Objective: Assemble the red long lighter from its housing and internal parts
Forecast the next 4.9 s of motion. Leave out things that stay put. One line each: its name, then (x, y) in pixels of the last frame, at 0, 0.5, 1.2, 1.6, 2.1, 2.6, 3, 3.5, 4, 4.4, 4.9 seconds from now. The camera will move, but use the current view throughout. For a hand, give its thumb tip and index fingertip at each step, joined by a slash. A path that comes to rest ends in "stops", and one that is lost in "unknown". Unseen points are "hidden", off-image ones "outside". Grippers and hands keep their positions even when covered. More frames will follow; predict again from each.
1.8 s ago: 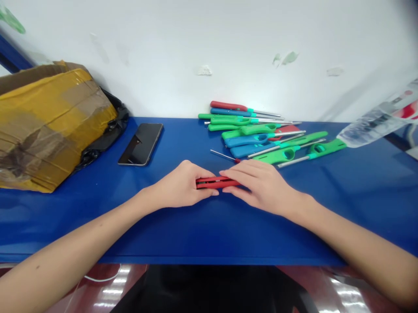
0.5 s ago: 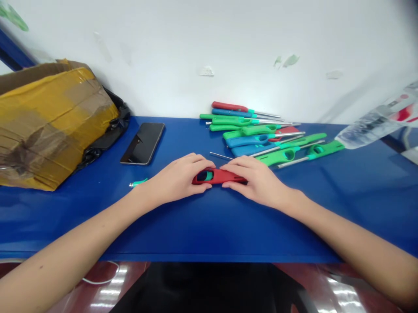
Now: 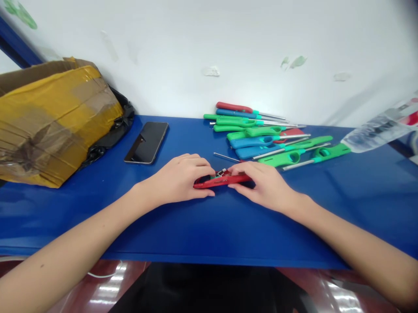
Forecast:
red lighter housing half: (223, 182) (234, 187) (237, 190) (236, 190) (236, 190) (236, 190) (236, 190) (236, 190) (236, 195) (230, 186) (230, 184)
left hand: (214, 193)/(213, 178) (209, 188)/(215, 174) (208, 181)/(215, 170) (207, 180)/(216, 171) (207, 181)/(215, 171) (208, 178)/(213, 168) (207, 179)/(215, 167) (217, 180)/(221, 173) (216, 179)/(221, 172) (216, 177)/(222, 171) (214, 176)/(223, 172)
right hand: (232, 183)/(232, 177) (244, 191)/(245, 186) (251, 194)/(243, 185) (250, 171)/(240, 166) (226, 168)/(223, 170) (230, 163)/(226, 164) (229, 170)/(225, 171) (229, 173)/(222, 168) (244, 196)/(239, 193) (244, 182)/(229, 177) (241, 183)/(234, 178)

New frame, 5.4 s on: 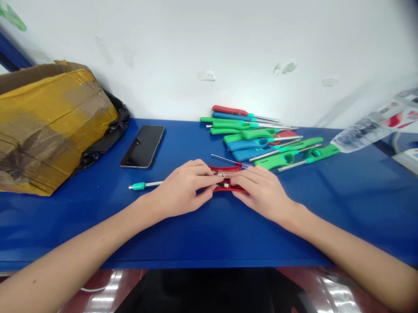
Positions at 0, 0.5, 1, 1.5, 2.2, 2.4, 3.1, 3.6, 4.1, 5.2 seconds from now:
red lighter housing half: (227, 188) (227, 186) (228, 187) (227, 189) (227, 189) (229, 190) (230, 190) (226, 188) (220, 183) (220, 180)
left hand: (215, 185)/(226, 181) (217, 182)/(224, 183) (218, 182)/(224, 184) (216, 185)/(223, 188) (219, 191)/(227, 187) (220, 192)/(226, 188) (221, 189)/(224, 188) (215, 186)/(219, 183) (207, 187)/(211, 169) (210, 185)/(214, 170)
right hand: (231, 186)/(231, 186) (232, 185)/(234, 188) (232, 186)/(234, 188) (232, 187)/(233, 190) (231, 188)/(232, 189) (230, 188)/(233, 189) (230, 188)/(232, 192) (229, 188)/(229, 186) (229, 179)/(224, 182) (226, 167)/(229, 171)

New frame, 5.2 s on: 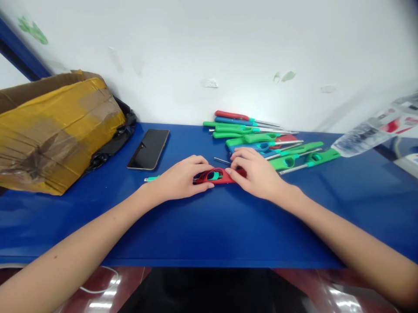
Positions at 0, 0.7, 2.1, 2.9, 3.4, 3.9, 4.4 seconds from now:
right hand: (229, 170)/(232, 173) (230, 182)/(225, 171) (234, 181)/(229, 174) (234, 185)/(226, 173) (240, 185)/(226, 174) (239, 189)/(226, 175) (245, 188)/(228, 176)

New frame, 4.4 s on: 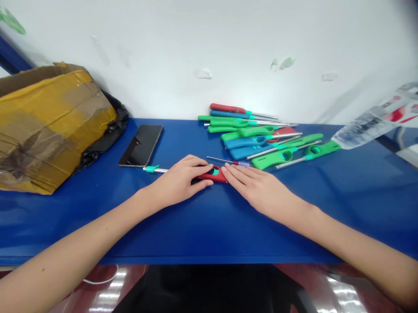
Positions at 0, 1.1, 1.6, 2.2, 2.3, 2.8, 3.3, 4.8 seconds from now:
red lighter housing half: (221, 174) (225, 172) (222, 173) (222, 177) (222, 178) (233, 174) (234, 180) (227, 174)
red lighter housing half: (221, 180) (225, 178) (223, 179) (223, 183) (223, 184) (233, 179) (234, 185) (227, 180)
lighter mechanism with metal tube: (216, 172) (217, 172) (217, 178) (216, 183) (216, 184) (224, 173) (227, 177) (220, 172)
left hand: (210, 178)/(215, 168) (208, 182)/(216, 163) (209, 184)/(210, 178) (213, 187)/(216, 185) (213, 189)/(218, 188) (199, 186)/(204, 170) (202, 183)/(213, 178) (198, 179)/(207, 170)
right hand: (241, 183)/(223, 171) (237, 179)/(226, 167) (237, 179)/(228, 169) (232, 186)/(223, 175) (231, 189)/(223, 177) (233, 185)/(236, 186) (234, 183)/(234, 188) (232, 182)/(226, 167)

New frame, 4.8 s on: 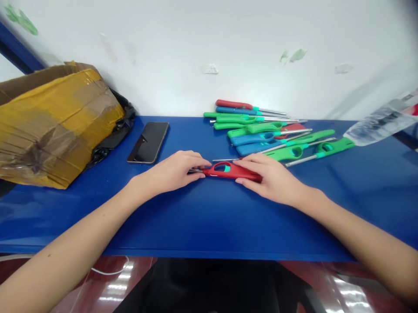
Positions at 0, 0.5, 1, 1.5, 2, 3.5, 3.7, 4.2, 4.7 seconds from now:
red lighter housing half: (234, 170) (233, 170) (232, 173) (229, 175) stops
lighter mechanism with metal tube: (227, 169) (227, 168) (227, 171) (224, 171) (224, 171) (221, 175) (221, 177) (220, 177) (221, 181)
left hand: (205, 176)/(213, 167) (211, 176)/(221, 165) (214, 178)/(222, 166) (216, 180)/(224, 172) (215, 180)/(224, 175) (222, 174)/(223, 158) (220, 179)/(225, 167) (221, 182)/(222, 174) (216, 186)/(213, 186)
right hand: (239, 179)/(232, 163) (242, 176)/(231, 168) (241, 179)/(231, 171) (241, 182)/(229, 173) (241, 179)/(227, 173) (236, 182)/(230, 170) (236, 183)/(229, 173) (238, 182)/(228, 173) (239, 182)/(233, 174)

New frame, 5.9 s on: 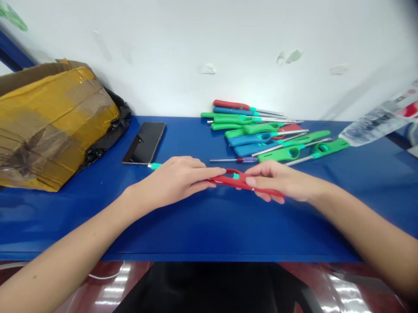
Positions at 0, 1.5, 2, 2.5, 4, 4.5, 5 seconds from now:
red lighter housing half: (242, 180) (234, 180) (236, 172) (239, 170) (237, 170) (238, 171) (226, 183)
red lighter housing half: (242, 185) (234, 185) (236, 177) (239, 175) (237, 175) (238, 178) (226, 187)
lighter mechanism with metal tube: (235, 177) hidden hidden (228, 175) (226, 172) (230, 175) (160, 185)
left hand: (212, 184)/(225, 170) (216, 189)/(216, 186) (215, 183)/(211, 185) (211, 188)/(208, 184) (207, 178)/(201, 179) (214, 184)/(206, 182) (220, 189)/(214, 183)
right hand: (242, 181)/(247, 195) (244, 193)/(230, 182) (244, 184)/(239, 171) (250, 166)/(246, 169) (243, 161)/(249, 173) (243, 173)/(240, 170) (234, 188)/(228, 181)

